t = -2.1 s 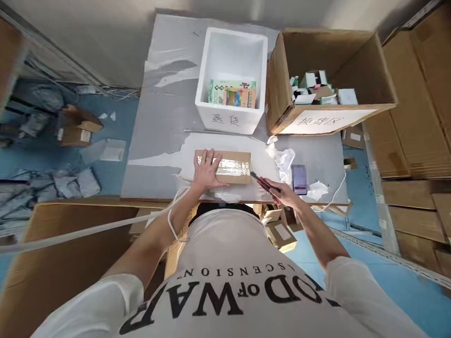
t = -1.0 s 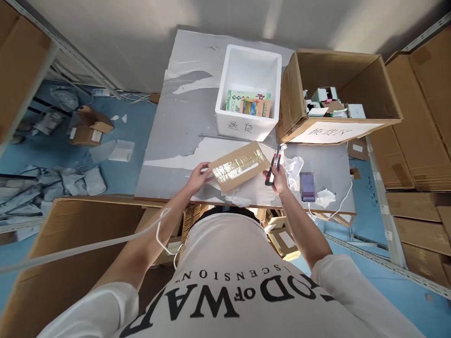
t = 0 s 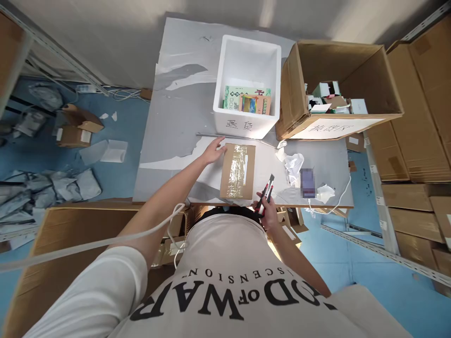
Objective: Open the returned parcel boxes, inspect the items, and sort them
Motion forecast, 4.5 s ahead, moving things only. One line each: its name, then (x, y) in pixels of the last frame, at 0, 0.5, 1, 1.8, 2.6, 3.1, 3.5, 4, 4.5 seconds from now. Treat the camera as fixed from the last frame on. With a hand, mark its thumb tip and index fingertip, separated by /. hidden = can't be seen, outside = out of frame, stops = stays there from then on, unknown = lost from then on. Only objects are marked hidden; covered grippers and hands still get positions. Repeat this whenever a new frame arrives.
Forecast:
small brown cardboard parcel box: (238, 171) (237, 168) (234, 165) (234, 166) (234, 166) (233, 166) (234, 167) (230, 167) (233, 164)
red and black utility knife: (266, 195) (268, 185) (264, 152) (271, 179) (275, 190) (280, 196) (267, 180) (267, 191) (267, 191)
left hand: (226, 148)/(225, 140) (218, 150)/(218, 147) unknown
right hand: (262, 196)/(262, 194) (266, 185)/(266, 183) (261, 151)/(261, 147) (268, 184)/(270, 170) (274, 196)/(271, 181) (280, 203)/(280, 188) (267, 188)/(268, 177) (243, 169)/(244, 153) (245, 141)/(249, 135)

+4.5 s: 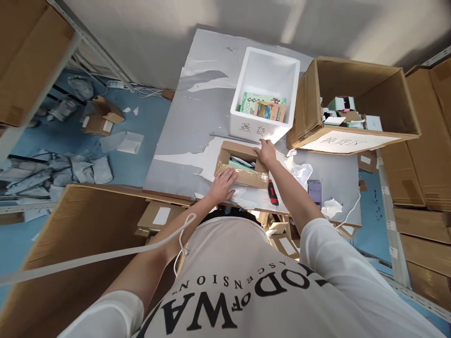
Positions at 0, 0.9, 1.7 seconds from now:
left hand: (234, 191)/(238, 174) (223, 178)/(227, 155) (242, 177)/(238, 172)
right hand: (256, 145)/(260, 140) (255, 191)/(252, 190) (254, 171)/(256, 169)

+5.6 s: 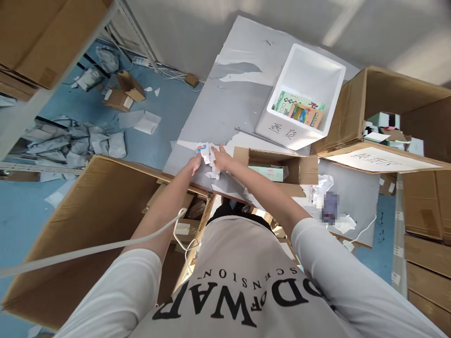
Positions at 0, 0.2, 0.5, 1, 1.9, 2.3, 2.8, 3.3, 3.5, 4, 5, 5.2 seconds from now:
small brown cardboard parcel box: (269, 172) (269, 172) (269, 172) (270, 169) (275, 164) (276, 163) (276, 147) (286, 148) stops
green and white product box: (266, 174) (266, 174) (266, 174) (263, 170) (269, 162) (268, 161) (326, 170) (276, 182) (279, 185) (281, 189) (279, 184) (275, 184)
left hand: (199, 152)/(201, 159) (202, 150)/(199, 151) (255, 184)/(254, 175) (262, 190)/(265, 180) (263, 190)/(266, 179) (257, 185)/(266, 179) (259, 161)/(266, 159) (261, 182)/(270, 163) (271, 195)/(275, 168) (271, 191)/(280, 175) (278, 193)/(273, 170) (274, 192)/(272, 171)
right hand: (213, 165)/(211, 148) (242, 174)/(233, 164) (291, 176)/(286, 173) (280, 179)/(271, 166) (264, 167)/(268, 151) (265, 167)/(265, 148) (311, 181)/(325, 145) (267, 188)/(271, 168) (273, 191)/(275, 172) (284, 195)/(274, 190) (281, 187)/(278, 184) (275, 187)/(278, 181)

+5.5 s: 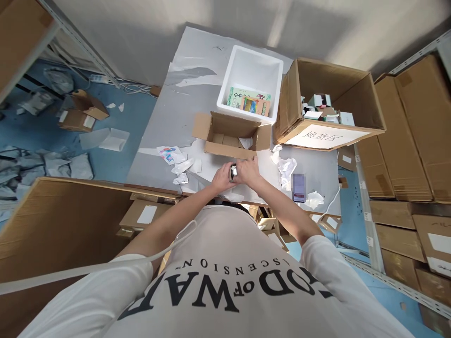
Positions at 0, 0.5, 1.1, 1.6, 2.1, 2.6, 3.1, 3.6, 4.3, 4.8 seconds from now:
green and white product box: (234, 173) (239, 173) (243, 187) stops
cream water bottle with strap: (233, 172) (240, 165) (247, 151) (241, 152) (240, 152) (242, 146) (244, 145) (244, 145) (245, 148) (244, 149)
left hand: (238, 182)/(235, 165) (241, 183)/(232, 158) (230, 176)/(234, 163) (229, 177)/(232, 168) (219, 166)/(240, 174) (228, 171)/(229, 165) (237, 176)/(229, 165) (221, 162)/(237, 166) (224, 165)/(240, 166) (233, 172)/(235, 165)
right hand: (237, 176)/(239, 167) (251, 162)/(251, 152) (268, 123)/(263, 118) (260, 124)/(252, 119) (258, 125)/(250, 117) (264, 120)/(255, 113) (263, 118)/(260, 113) (268, 118)/(260, 109) (264, 123)/(257, 114) (264, 125)/(257, 116)

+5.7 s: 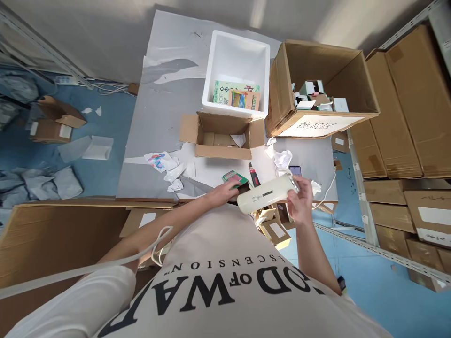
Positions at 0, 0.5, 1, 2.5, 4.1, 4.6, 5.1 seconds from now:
small brown cardboard parcel box: (223, 135) (223, 135) (223, 135) (223, 135) (223, 135) (223, 134) (223, 156)
green and white product box: (236, 182) (237, 184) (237, 182) (236, 181) (353, 108) stops
cream water bottle with strap: (266, 193) (246, 184) hidden hidden hidden hidden hidden
left hand: (239, 197)/(239, 194) (230, 188)/(234, 190) (226, 182)/(232, 183) (231, 180)/(234, 171) (211, 177)/(204, 169) (207, 158)/(202, 149) (200, 162)/(198, 164)
right hand: (288, 191)/(295, 178) (258, 193)/(261, 180) (236, 195)/(234, 178) (238, 182)/(230, 176) (347, 109)/(359, 106) (265, 150)/(263, 148) (244, 167)/(246, 172)

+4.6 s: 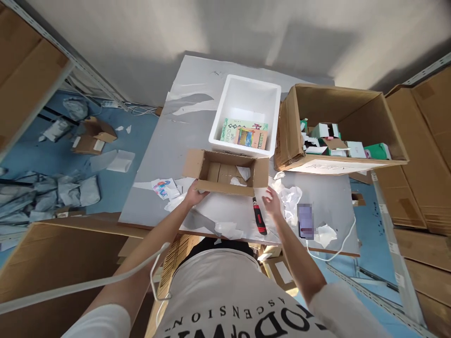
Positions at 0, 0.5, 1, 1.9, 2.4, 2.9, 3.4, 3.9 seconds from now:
small brown cardboard parcel box: (226, 173) (223, 198) (222, 196) (224, 200) (217, 196) (213, 197) (214, 194) (218, 195)
red and black utility knife: (259, 217) (259, 217) (259, 217) (259, 217) (256, 208) (229, 185) (215, 188) (259, 198)
left hand: (209, 191)/(205, 181) (201, 198)/(199, 197) (194, 214)/(198, 202) (205, 188)/(201, 191) (200, 192)/(194, 187) (209, 208)/(213, 200) stops
right hand: (270, 190)/(269, 186) (246, 206)/(248, 211) (249, 218)/(248, 212) (252, 203)/(254, 212) (250, 211)/(258, 207) (238, 198)/(233, 184) (224, 195)/(209, 189) (277, 208)/(259, 199)

